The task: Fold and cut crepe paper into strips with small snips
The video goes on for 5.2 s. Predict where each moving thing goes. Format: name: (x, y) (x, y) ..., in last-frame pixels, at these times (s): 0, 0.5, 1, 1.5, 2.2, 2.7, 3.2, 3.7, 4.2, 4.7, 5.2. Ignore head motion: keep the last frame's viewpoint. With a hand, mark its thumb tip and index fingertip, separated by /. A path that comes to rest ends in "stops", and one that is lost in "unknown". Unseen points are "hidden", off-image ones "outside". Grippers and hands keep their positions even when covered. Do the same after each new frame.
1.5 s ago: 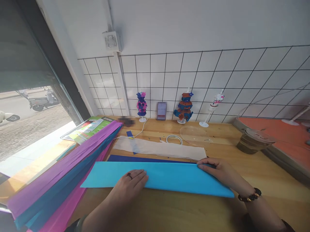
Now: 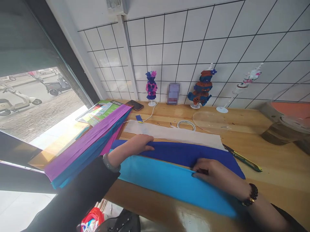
light blue crepe paper sheet: (167, 180) (162, 179) (160, 178) (171, 165) (163, 152) (164, 168) (167, 171) (164, 166) (161, 162) (159, 160) (158, 159)
dark blue crepe paper strip: (177, 153) (120, 118) (96, 133) (92, 136) stops
left hand: (155, 150)/(149, 147) (94, 128)/(89, 129) (97, 132)/(92, 124) (140, 149)/(135, 148) (116, 152)/(119, 153) (109, 160)/(117, 163) (130, 151)/(133, 148) (168, 151)/(167, 143) (168, 143)/(166, 145) stops
right hand: (193, 174)/(195, 178) (193, 175)/(196, 179) (191, 169)/(194, 175) (200, 157)/(198, 160) (197, 169)/(195, 170) (203, 171)/(200, 167) (205, 166)/(206, 168) (204, 157)/(203, 159) (213, 155)/(210, 150) (217, 153)/(212, 151) (217, 151)/(211, 150)

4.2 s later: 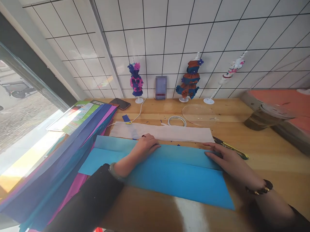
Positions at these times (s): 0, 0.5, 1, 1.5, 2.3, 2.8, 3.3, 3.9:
light blue crepe paper sheet: (155, 168) (152, 166) (151, 164) (159, 168) (152, 167) (149, 164) stops
small black and yellow snips: (220, 142) (220, 142) (220, 142) (220, 142) (222, 143) (238, 142) (234, 157) (238, 165)
left hand: (160, 146)/(158, 147) (159, 145)/(158, 147) (159, 144)/(158, 147) (159, 146)/(158, 147) (157, 145)/(158, 146) (159, 146)/(160, 145) (189, 153)/(185, 152) (190, 149)/(187, 151)
right hand: (207, 153)/(203, 146) (210, 149)/(204, 146) (210, 148)/(204, 146) (209, 152)/(204, 149) (229, 146)/(226, 144) (243, 146)/(237, 142) (233, 156)/(234, 162) (239, 169)/(236, 172)

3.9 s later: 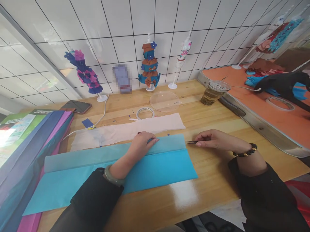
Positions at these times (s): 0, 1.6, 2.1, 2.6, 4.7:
light blue crepe paper sheet: (119, 166) (142, 179) (144, 178) (140, 140) (112, 147)
left hand: (158, 140)/(156, 142) (68, 193)/(71, 172) (35, 196)/(52, 188) (46, 117)/(58, 110) (138, 184)/(137, 186)

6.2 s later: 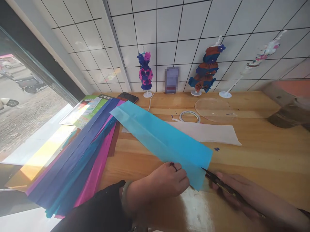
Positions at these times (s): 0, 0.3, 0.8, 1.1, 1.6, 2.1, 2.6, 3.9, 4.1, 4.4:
small black and yellow snips: (219, 181) (217, 179) (215, 179) (214, 179) (214, 180) (211, 178) (211, 177) (206, 173) (205, 173) (204, 172)
right hand: (216, 171)/(214, 190) (216, 170)/(214, 188) (210, 168)/(210, 185) (210, 168)/(210, 186) (208, 168)/(211, 187) (206, 167)/(210, 187) (207, 166)/(210, 187) (201, 164)/(212, 185) stops

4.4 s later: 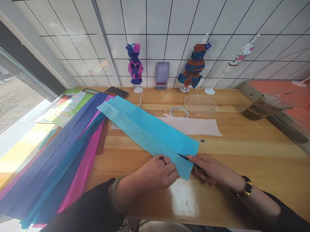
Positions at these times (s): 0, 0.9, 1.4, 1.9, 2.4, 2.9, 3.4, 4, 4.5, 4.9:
small black and yellow snips: (191, 162) (201, 160) (195, 161) (184, 155) (181, 154) (180, 154) (180, 153) (179, 152) (175, 150) (174, 150)
right hand: (187, 155)/(199, 173) (205, 165)/(197, 163) (198, 169)/(192, 158) (199, 166)/(184, 154) (197, 164)/(181, 153) (194, 165)/(181, 152) (195, 165)/(181, 153) (194, 162)/(180, 151) (190, 159)/(175, 149) (192, 160)/(175, 149)

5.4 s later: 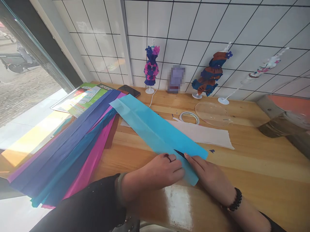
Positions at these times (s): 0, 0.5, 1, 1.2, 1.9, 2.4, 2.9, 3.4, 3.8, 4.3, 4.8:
small black and yellow snips: (183, 155) (183, 154) (180, 153) (180, 152) (177, 150) (176, 150) (176, 150) (173, 148) (171, 146) stops
left hand: (176, 171)/(175, 172) (163, 157)/(161, 160) (160, 158)/(159, 161) (161, 160)/(160, 163) stops
right hand: (198, 167)/(184, 154) (201, 166)/(184, 153) (196, 163)/(182, 151) (195, 162)/(181, 150) (192, 161)/(179, 149) (191, 162)/(178, 148) (192, 162)/(178, 149) (188, 158)/(175, 146) (184, 155)/(172, 143) stops

